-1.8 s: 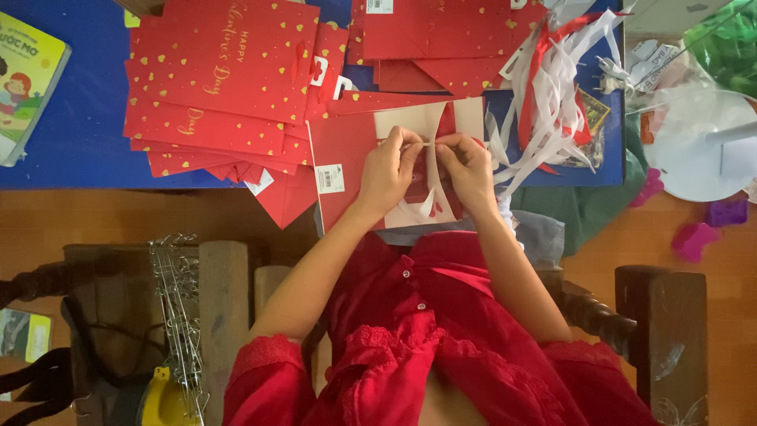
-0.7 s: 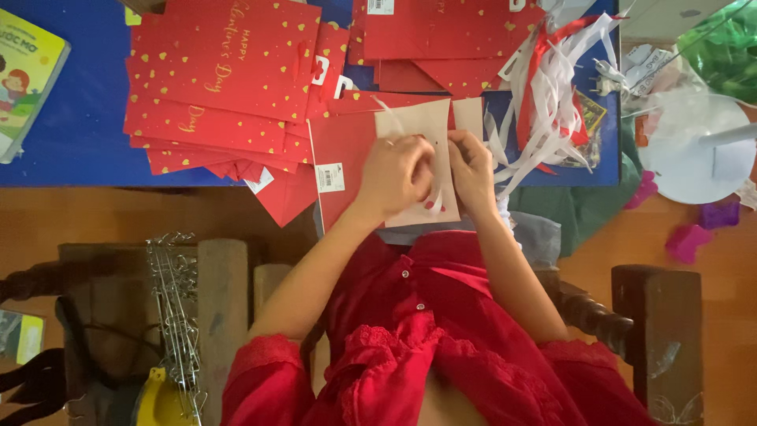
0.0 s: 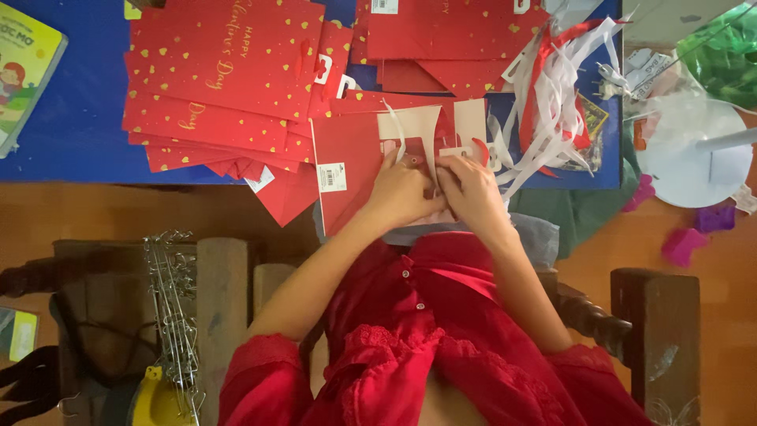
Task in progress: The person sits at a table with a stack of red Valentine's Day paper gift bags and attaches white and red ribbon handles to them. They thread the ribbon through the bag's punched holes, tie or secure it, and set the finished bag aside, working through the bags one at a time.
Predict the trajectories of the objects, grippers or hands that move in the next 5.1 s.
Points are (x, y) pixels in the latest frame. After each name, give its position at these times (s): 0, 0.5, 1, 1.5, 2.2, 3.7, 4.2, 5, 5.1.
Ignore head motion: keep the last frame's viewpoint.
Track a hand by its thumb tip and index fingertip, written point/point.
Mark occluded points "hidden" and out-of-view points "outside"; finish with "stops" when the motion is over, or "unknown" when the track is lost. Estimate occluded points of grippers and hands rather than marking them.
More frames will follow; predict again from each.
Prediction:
white ribbon handle: (401, 144) (397, 143) (398, 145) (398, 145) (398, 148) (412, 177) (442, 187) stops
left hand: (446, 203)/(424, 203) (434, 201)/(420, 188) (433, 201)/(416, 191) (433, 199)/(419, 192) (430, 201)/(419, 191) (424, 213)/(414, 202) (427, 210)/(415, 196) stops
right hand: (442, 173)/(438, 161) (443, 194)/(439, 178) (441, 189)/(440, 181) (442, 192)/(442, 178) (440, 191)/(441, 182) (438, 194)/(441, 182) (455, 189)/(450, 178) (438, 198)/(441, 184) (437, 197)/(439, 188)

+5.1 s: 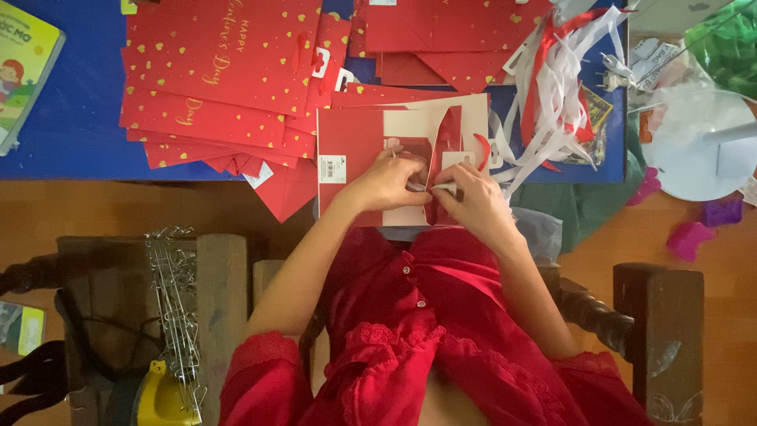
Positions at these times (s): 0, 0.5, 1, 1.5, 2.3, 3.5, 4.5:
white ribbon handle: (445, 186) (447, 186) (447, 185) (457, 247) stops

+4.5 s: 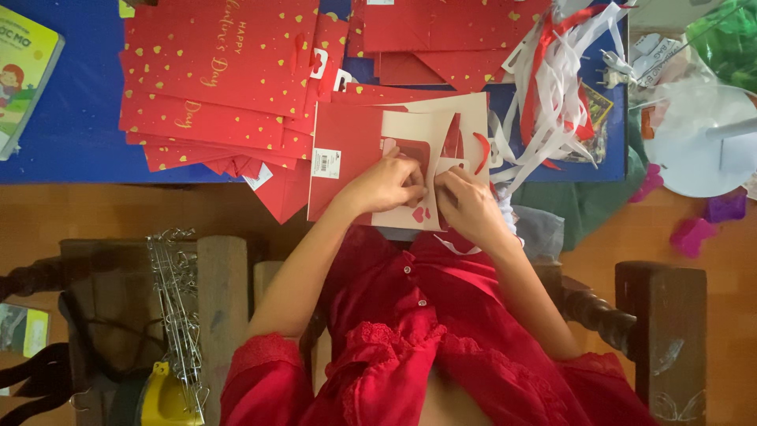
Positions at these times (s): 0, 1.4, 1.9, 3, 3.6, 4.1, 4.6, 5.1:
cream and red gift bag with suitcase print: (383, 167) (374, 163) (405, 153) (390, 200) (379, 211) (376, 210) (387, 199) (382, 200)
white ribbon handle: (458, 250) (422, 192) hidden hidden hidden hidden hidden hidden
white ribbon handle: hidden hidden (482, 157) (439, 202) (429, 210) (423, 201) (436, 194) (427, 191)
left hand: (422, 192)/(414, 191) (407, 174)/(387, 179) (480, 264)/(457, 252) (451, 180)/(422, 180) (436, 198)/(419, 184) (423, 195)/(414, 188) (429, 178)/(418, 173) (422, 171)/(412, 170)
right hand: (440, 192)/(437, 186) (456, 178)/(435, 169) (487, 157)/(486, 158) (461, 173)/(449, 158) (442, 184)/(448, 147) (437, 184)/(439, 163) (465, 167)/(456, 154) (430, 186)/(432, 180)

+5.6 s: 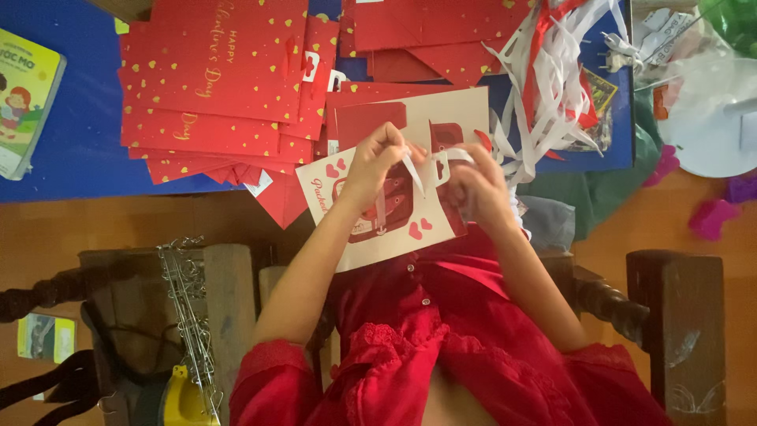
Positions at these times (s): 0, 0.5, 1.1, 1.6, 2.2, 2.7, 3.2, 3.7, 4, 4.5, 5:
white ribbon handle: (412, 169) (417, 190) (412, 200) (412, 202) (407, 201) (407, 200) (401, 203) (396, 206) (390, 212) (378, 217) (376, 224)
left hand: (402, 148)/(399, 150) (433, 166)/(421, 164) (425, 181)/(416, 174) (416, 176)/(403, 173) (420, 176)/(413, 170) (424, 178)/(409, 166) (410, 177)/(395, 175) (419, 180)/(414, 174) (412, 182)/(399, 180) (412, 182)/(399, 178) (413, 181)/(405, 178)
right hand: (459, 172)/(452, 157) (435, 178)/(429, 166) (439, 169)/(434, 164) (438, 170)/(433, 165) (437, 174)/(432, 167) (436, 177)/(431, 169) stops

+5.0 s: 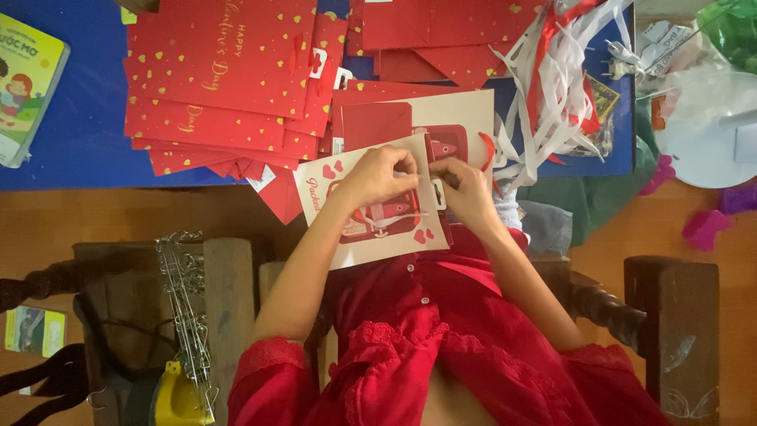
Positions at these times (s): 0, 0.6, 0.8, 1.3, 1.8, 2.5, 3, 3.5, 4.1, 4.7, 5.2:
cream and red gift bag with suitcase print: (371, 200) (372, 200) (372, 199) (371, 201) (374, 201) (377, 203) (377, 198) (400, 175) (391, 186) stops
white ribbon handle: (376, 224) (374, 233) (375, 236) (375, 238) (380, 240) (383, 245) (385, 237) (393, 136) (393, 151) (386, 156) (407, 222)
left hand: (414, 182)/(406, 178) (416, 181)/(411, 180) (419, 183)/(413, 171) (415, 186)/(406, 179) (421, 185)/(410, 180) (426, 186)/(420, 180) (416, 164)/(419, 148) (458, 203)/(446, 176) (443, 204)/(430, 193) (450, 209)/(430, 200) (433, 202)/(427, 198)
right hand: (435, 182)/(430, 170) (436, 181)/(429, 169) (435, 181)/(430, 171) (430, 182)/(428, 175) (433, 176)/(430, 174) (434, 181)/(432, 178) (437, 178)/(436, 163) (468, 144)/(466, 129) (463, 194)/(453, 184) (449, 204)/(449, 195) (448, 198)/(447, 190)

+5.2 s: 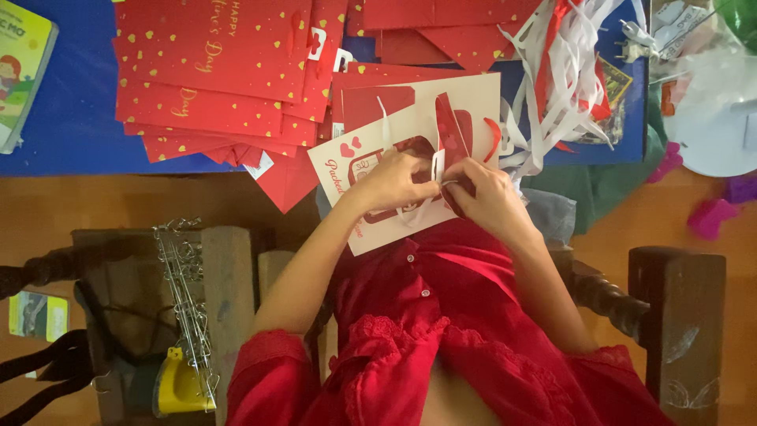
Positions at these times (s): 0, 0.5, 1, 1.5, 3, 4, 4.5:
white ribbon handle: (408, 211) (440, 188) (455, 170) (452, 174) (462, 167) (468, 175) (455, 188)
right hand: (451, 186)/(449, 178) (464, 172)/(461, 158) (471, 158)/(467, 148) (459, 169)/(460, 166) (447, 186)/(451, 164) (452, 172)/(457, 170) (446, 179)/(449, 178)

